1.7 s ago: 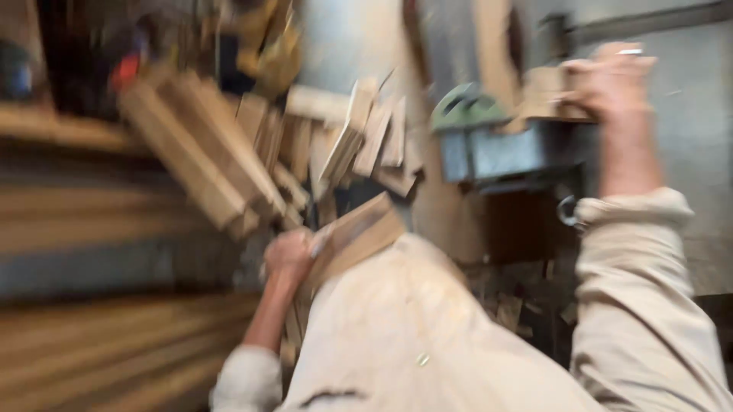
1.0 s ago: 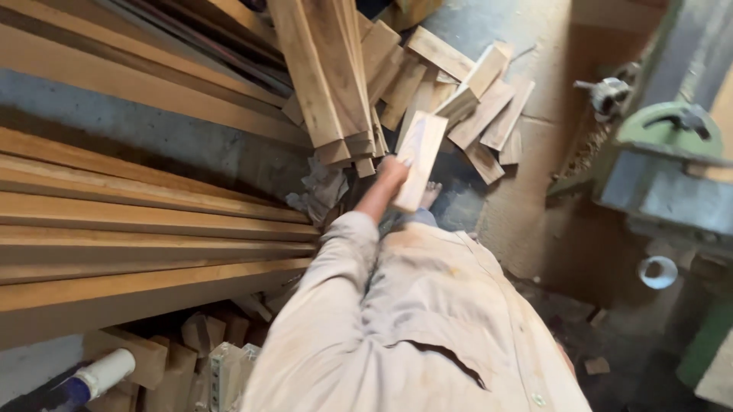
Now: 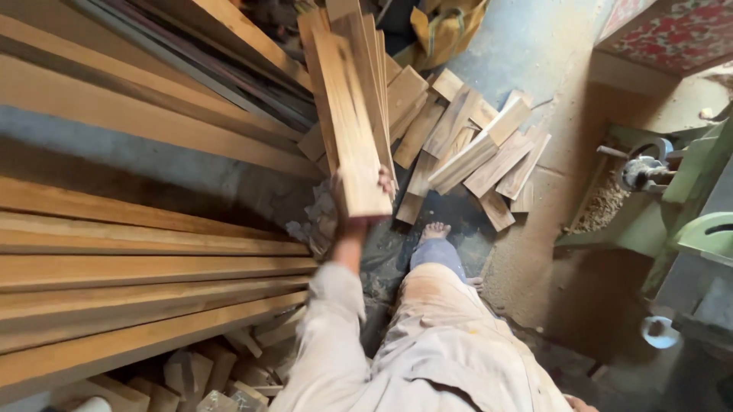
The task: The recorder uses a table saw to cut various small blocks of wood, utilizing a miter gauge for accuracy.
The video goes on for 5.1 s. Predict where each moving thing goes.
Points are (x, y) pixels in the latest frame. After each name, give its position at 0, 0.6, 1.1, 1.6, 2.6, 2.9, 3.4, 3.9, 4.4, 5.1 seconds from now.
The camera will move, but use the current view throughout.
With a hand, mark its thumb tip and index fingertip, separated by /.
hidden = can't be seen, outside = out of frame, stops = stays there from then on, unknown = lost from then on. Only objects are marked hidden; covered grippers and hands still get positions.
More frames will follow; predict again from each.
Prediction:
light wooden plank: (350, 124) (580, 266) (670, 270) (704, 268) (705, 254) (705, 251) (707, 250) (707, 245) (708, 242) (711, 239)
green miter gauge: (710, 237) (710, 237) (710, 237) (729, 222) (707, 206) (707, 204) (715, 201) (718, 198) (719, 195) (722, 192)
left hand: (349, 168)/(380, 165) (485, 338)/(499, 280) (595, 281)/(633, 245) (659, 259)/(677, 217) (697, 231)/(658, 215) (690, 226)/(649, 210) (701, 224)/(658, 210) (711, 222)/(671, 207) (714, 220)/(671, 206) (717, 218)/(670, 204)
right hand: (569, 398)/(568, 382) (587, 395)/(588, 379) (667, 363)/(676, 354) (703, 252)/(731, 235) (729, 238)/outside (730, 240)/outside outside outside outside outside

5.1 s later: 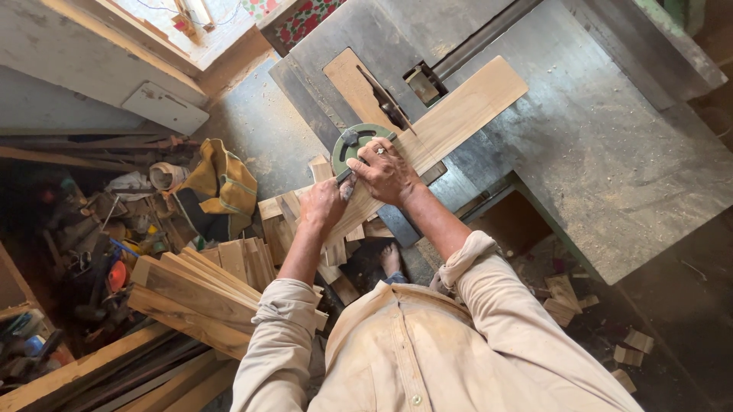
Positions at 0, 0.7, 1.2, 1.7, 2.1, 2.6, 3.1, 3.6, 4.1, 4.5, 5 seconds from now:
light wooden plank: (424, 147) (422, 144) (421, 140) (419, 139) (416, 136) (413, 135) (372, 191) (390, 233) (365, 294) (341, 338) (360, 321)
green miter gauge: (361, 149) (360, 145) (358, 141) (357, 139) (354, 135) (352, 134) (362, 148) (393, 178) (378, 171) stops
rectangular wooden offcut block: hidden hidden hidden hidden hidden hidden (460, 102) (460, 102) (454, 80) (458, 76) (583, 261)
left hand: (352, 179)/(339, 191) (351, 176)/(338, 187) (346, 176)/(337, 183) (346, 172)/(334, 182) (342, 170)/(329, 182) (340, 166)/(331, 170) (351, 179)/(337, 191) (378, 217)/(365, 227) (342, 292)/(336, 308) (321, 332)/(315, 349) (338, 312)/(331, 332)
right hand: (359, 173)/(350, 161) (360, 169)/(348, 157) (358, 166)/(346, 154) (356, 162)/(344, 150) (354, 159)/(342, 147) (351, 157)/(339, 145) (354, 173)/(347, 161) (390, 207)/(386, 198) (486, 101)/(492, 62) (506, 94)/(504, 65) (642, 285)/(642, 249)

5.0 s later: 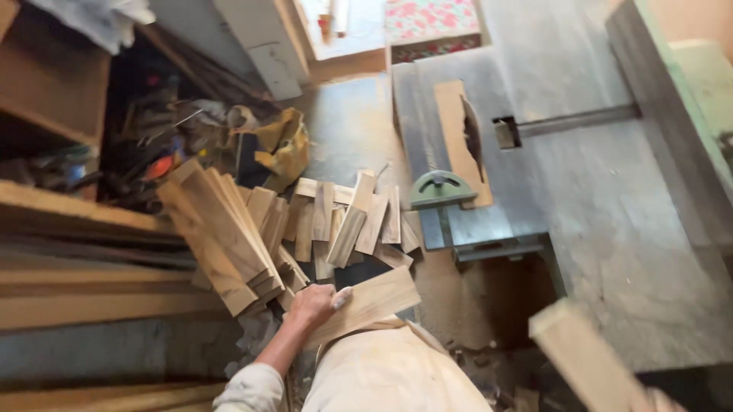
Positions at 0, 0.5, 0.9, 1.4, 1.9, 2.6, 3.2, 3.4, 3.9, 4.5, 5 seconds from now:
light wooden plank: (361, 306) (361, 307) (319, 290) (293, 235) (398, 244) (389, 225) stops
green miter gauge: (441, 190) (441, 190) (441, 190) (441, 190) (441, 190) (414, 188) (409, 190) (410, 190) (410, 186) stops
left hand: (348, 288)/(330, 303) (344, 296)/(330, 305) (294, 295)/(293, 311) (338, 308)/(329, 291) (347, 236)/(331, 211) (355, 210)/(346, 206) (384, 212)/(368, 214) (385, 211)/(369, 213) stops
right hand: (628, 410)/(644, 377) outside/(544, 406) (422, 365)/(427, 355) (302, 285)/(341, 219) (387, 272)/(371, 225) (385, 208)/(389, 191) (390, 204)/(392, 190) (390, 202)/(392, 189) stops

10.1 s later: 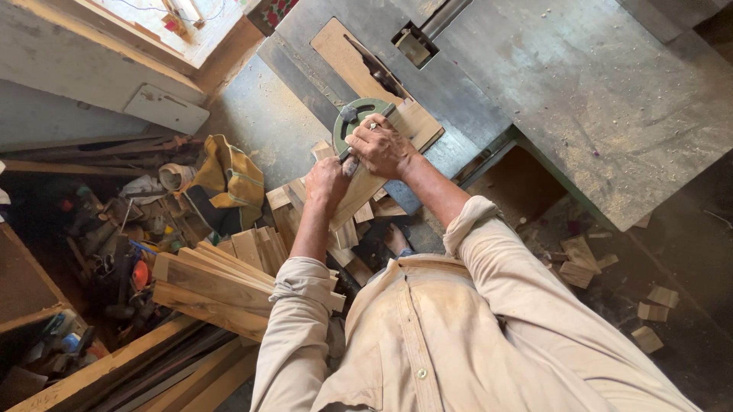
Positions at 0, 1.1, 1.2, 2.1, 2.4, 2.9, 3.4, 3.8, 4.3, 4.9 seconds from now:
light wooden plank: (373, 167) (371, 162) (372, 161) (369, 156) (368, 155) (366, 154) (370, 161) (398, 217) (458, 271) (519, 111)
green miter gauge: (361, 124) (360, 118) (360, 117) (357, 114) (355, 113) (353, 111) (355, 116) (386, 165) (394, 171) (394, 171)
left hand: (353, 159)/(342, 172) (352, 153)/(340, 167) (351, 152)/(338, 169) (349, 147)/(337, 159) (348, 147)/(335, 158) (346, 145)/(334, 159) (350, 149)/(339, 160) (385, 203)/(372, 217) (435, 269)/(414, 282) (421, 291)/(415, 286)
right hand: (352, 150)/(347, 140) (349, 144)/(346, 134) (349, 142)/(346, 133) (346, 139)/(342, 130) (345, 138)/(341, 129) (344, 136)/(340, 126) (345, 142)/(340, 132) (386, 202)/(376, 187) (486, 242)/(494, 228) (562, 111)/(588, 108)

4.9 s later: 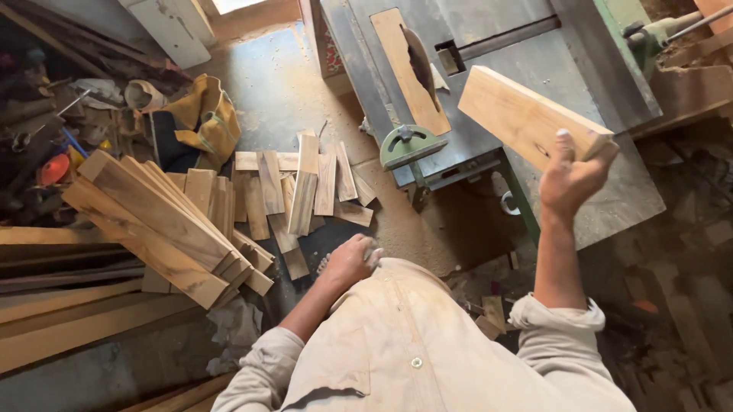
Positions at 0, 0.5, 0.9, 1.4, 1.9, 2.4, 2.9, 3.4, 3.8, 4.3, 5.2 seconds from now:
light wooden plank: (533, 120) (499, 113) (493, 123) (534, 113) (491, 49) (544, 249) (391, 235) (387, 250) (408, 264) (303, 183) (239, 111)
left hand: (382, 252)/(375, 248) (336, 269)/(329, 269) (330, 270)/(324, 271) (323, 269)/(318, 270) (287, 303)/(280, 306) (297, 297)/(290, 299) (270, 275)/(267, 273) (252, 318)/(248, 324) (265, 284)/(261, 288) (240, 315)/(237, 319) (208, 246)/(152, 254)
right hand: (565, 132)/(583, 137) (518, 127)/(545, 128) (502, 150)/(531, 154) (550, 141)/(565, 143) (498, 54)/(520, 54) (571, 227)/(599, 224) (396, 242)/(413, 227) (387, 251)/(405, 240) (399, 262)/(408, 256) (319, 212)/(317, 220) (399, 260)/(406, 260)

